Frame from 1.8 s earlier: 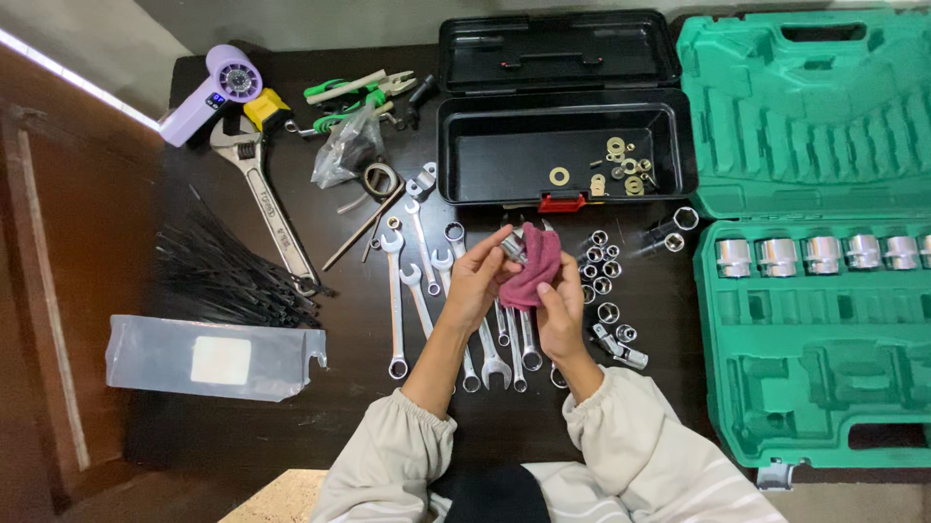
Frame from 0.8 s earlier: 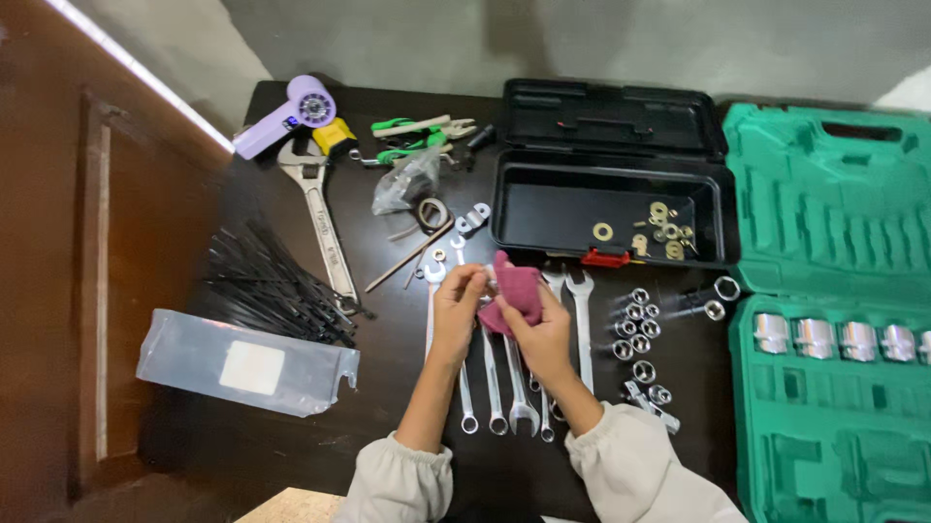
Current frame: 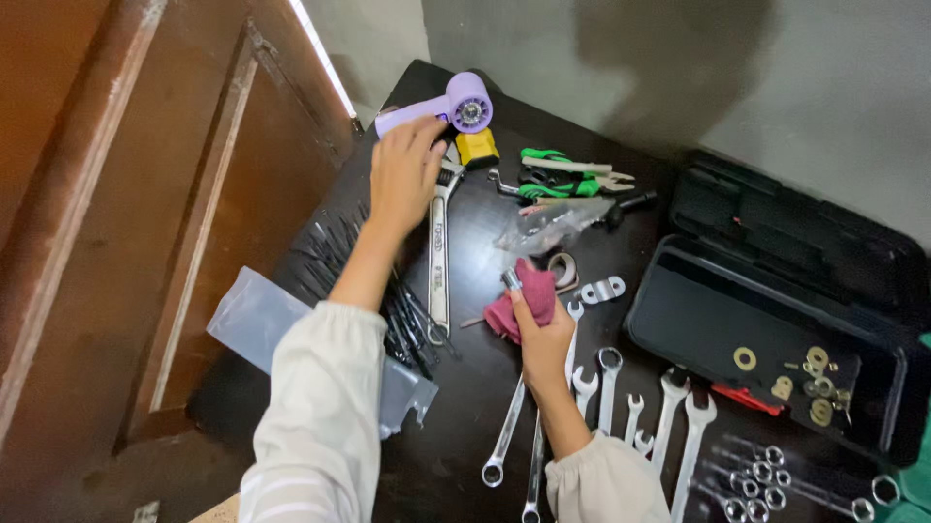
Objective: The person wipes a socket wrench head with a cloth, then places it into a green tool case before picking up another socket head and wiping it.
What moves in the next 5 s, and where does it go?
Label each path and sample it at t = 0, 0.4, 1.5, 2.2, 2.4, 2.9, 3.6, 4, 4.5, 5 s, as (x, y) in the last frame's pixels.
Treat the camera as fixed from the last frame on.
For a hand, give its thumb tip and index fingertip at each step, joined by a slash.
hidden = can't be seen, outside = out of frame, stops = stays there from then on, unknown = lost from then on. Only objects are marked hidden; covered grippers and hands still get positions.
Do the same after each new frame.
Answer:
pink cloth: (524, 304) (516, 286) (546, 299) (734, 522) outside (706, 516) outside (703, 514) (696, 506) (695, 520)
chrome socket head: (512, 279) (503, 267) hidden (728, 503) (726, 503) (697, 499) (705, 493) (696, 482) (692, 473) (676, 455)
left hand: (441, 151)/(440, 123) (426, 113)/(421, 84) (632, 417)/(660, 405) outside/(761, 498) outside/(746, 483) outside/(738, 485) outside/(724, 480) (703, 512)/(713, 471) (703, 506)/(686, 458) (676, 473)/(667, 437)
right hand: (516, 293)/(518, 283) (507, 282)/(516, 261) (524, 335)/(535, 307) (722, 519)/(727, 481) outside/(735, 487) (726, 519)/(714, 472) (730, 516)/(718, 479) (720, 505)/(711, 471) (719, 503)/(712, 472) (701, 509)/(710, 489)

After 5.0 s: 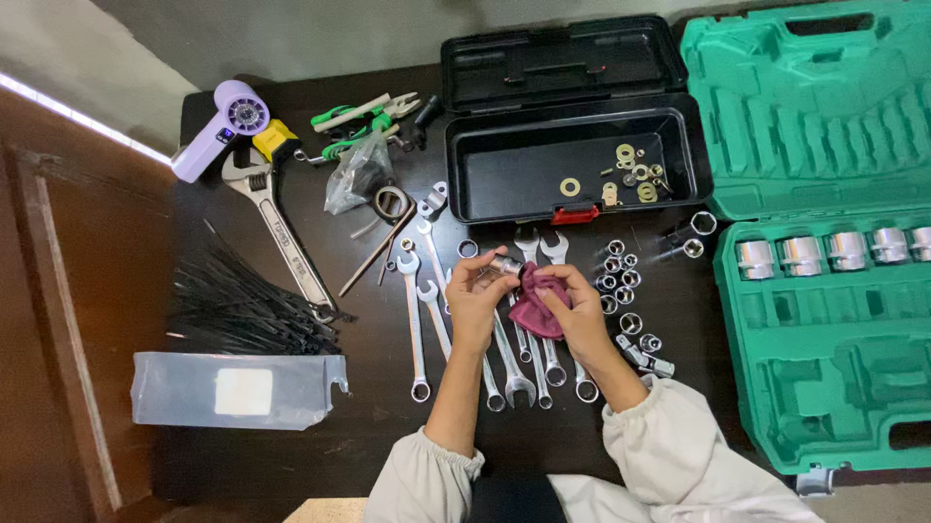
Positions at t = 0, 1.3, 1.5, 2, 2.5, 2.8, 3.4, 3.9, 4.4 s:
chrome socket head: (506, 266) (520, 274) (515, 273) (517, 275) (521, 275) (514, 276) (506, 265) (513, 266) (524, 274)
left hand: (512, 279)/(493, 257) (519, 288)/(514, 260) (516, 283)/(509, 256) (508, 272)/(515, 263) (524, 286)/(521, 263) (511, 274)/(517, 265) (511, 276)/(504, 250) (512, 279)/(507, 249) (523, 291)/(509, 263)

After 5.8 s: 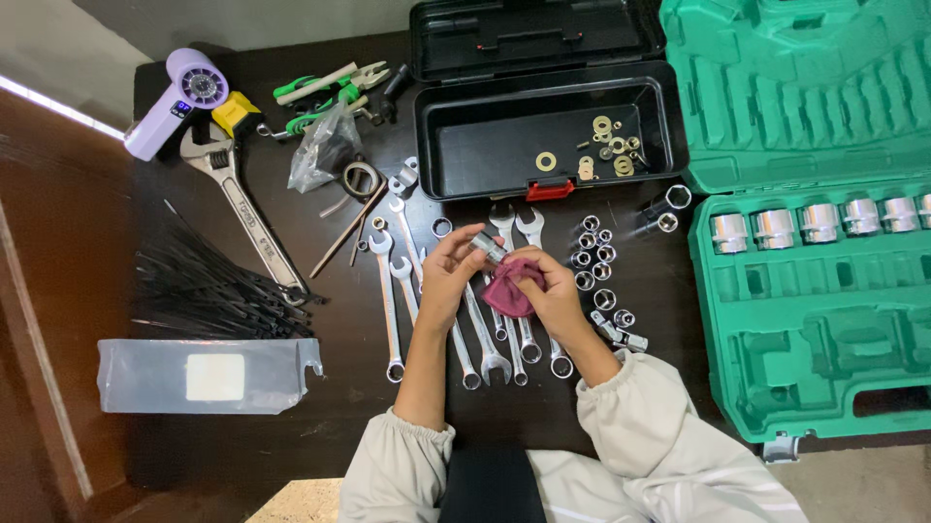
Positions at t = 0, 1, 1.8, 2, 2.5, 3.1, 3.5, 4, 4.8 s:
pink cloth: (511, 288) (499, 283) (510, 286) (509, 285) (507, 285) (508, 288) (513, 285) (511, 269) (486, 304)
chrome socket head: (489, 247) (481, 245) (493, 242) (485, 244) (483, 244) (489, 247) (489, 250) (454, 231) (463, 267)
left hand: (483, 252)/(483, 228) (485, 259)/(473, 224) (497, 266)/(485, 217) (492, 268)/(481, 216) (493, 265)/(478, 214) (498, 275)/(490, 222) (497, 272)/(488, 227) (468, 243)/(437, 215) (450, 246)/(451, 253)
right hand: (513, 277)/(509, 265) (510, 288)/(499, 258) (510, 278)/(511, 256) (511, 281)/(504, 257) (504, 280)/(510, 255) (507, 283)/(511, 253) (508, 280)/(510, 248) (516, 269)/(520, 247) (492, 318)/(482, 280)

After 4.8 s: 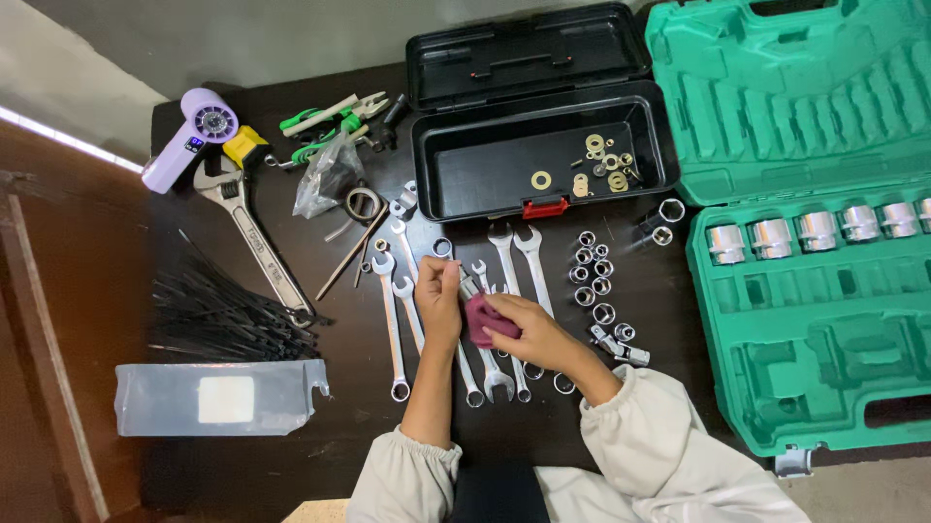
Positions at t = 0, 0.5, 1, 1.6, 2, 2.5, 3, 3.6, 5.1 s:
pink cloth: (489, 321) (489, 327) (510, 321) (498, 339) (518, 321) (512, 328) (498, 327) (533, 317) (529, 307)
chrome socket head: (465, 285) (475, 281) (476, 284) (477, 299) (483, 286) (489, 296) (479, 295) (513, 302) (515, 293)
left hand: (452, 265)/(453, 272) (461, 274)/(465, 262) (463, 288)/(463, 267) (470, 293)/(473, 279) (493, 298)/(470, 278) (494, 304)/(468, 284) (466, 294)/(460, 285) (515, 329)/(518, 285) (502, 307)/(499, 291)
right hand: (495, 335)/(483, 297) (490, 335)/(486, 298) (526, 331)/(519, 348) (505, 358)/(502, 340) (526, 330)/(504, 302) (516, 344)/(506, 324) (500, 342)/(502, 329) (531, 324)/(525, 278) (527, 322)/(537, 271)

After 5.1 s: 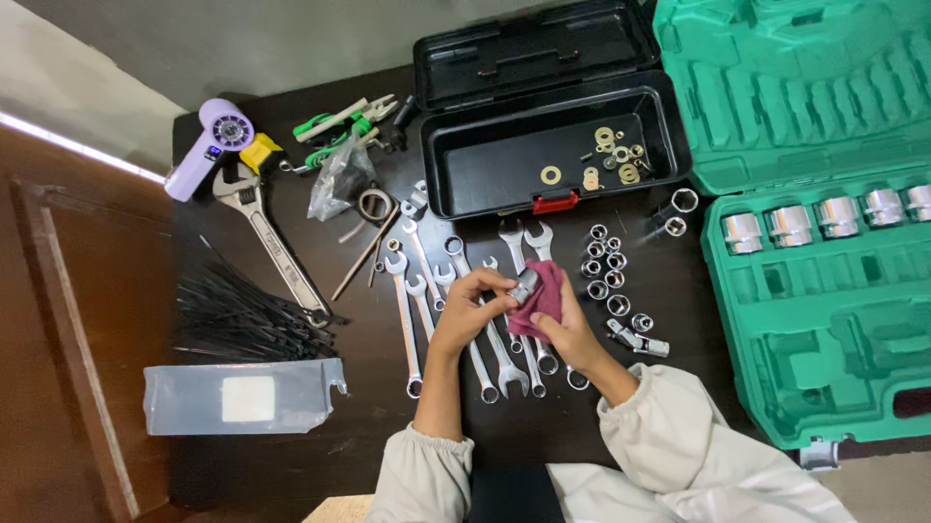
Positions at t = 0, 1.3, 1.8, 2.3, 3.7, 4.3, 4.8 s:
pink cloth: (538, 301) (517, 285) (515, 299) (513, 298) (504, 311) (511, 298) (512, 298)
chrome socket head: (524, 286) (488, 262) (483, 279) (480, 269) (482, 276) (487, 264) (484, 271)
left hand: (511, 301)/(507, 285) (493, 270)/(477, 267) (496, 287)/(471, 287) (486, 273)/(474, 274) (486, 278)/(480, 261) (471, 266)/(484, 240) (487, 282)/(472, 257)
right hand: (536, 315)/(546, 264) (519, 302)/(514, 269) (517, 314)/(512, 274) (516, 315)/(508, 277) (510, 334)/(500, 296) (508, 311)/(503, 288) (511, 310)/(506, 292)

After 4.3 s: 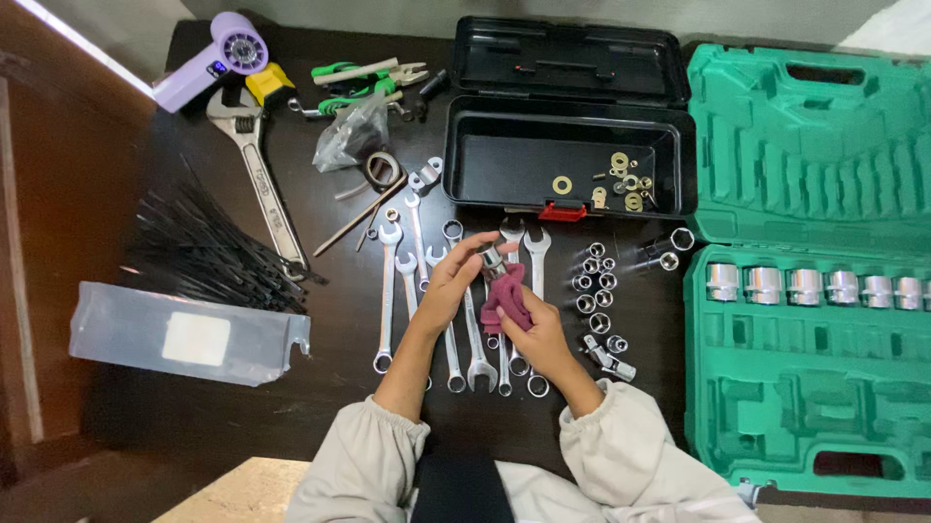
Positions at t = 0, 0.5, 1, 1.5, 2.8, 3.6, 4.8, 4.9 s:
chrome socket head: (492, 261) (486, 267) (498, 261) (502, 263) (492, 275) (480, 273) (488, 283) (484, 284)
left hand: (478, 258)/(495, 237) (488, 279)/(478, 250) (493, 273)/(493, 239) (493, 272)/(497, 245) (489, 275)/(495, 261) (484, 270)/(491, 258) (495, 277)/(498, 279) (494, 275)/(495, 280)
right hand: (500, 311)/(499, 288) (502, 311)/(501, 293) (513, 309)/(522, 279) (516, 310)/(522, 280) (518, 314)/(518, 283) (501, 335)/(500, 304) (504, 329)/(511, 317) (502, 339)/(503, 321)

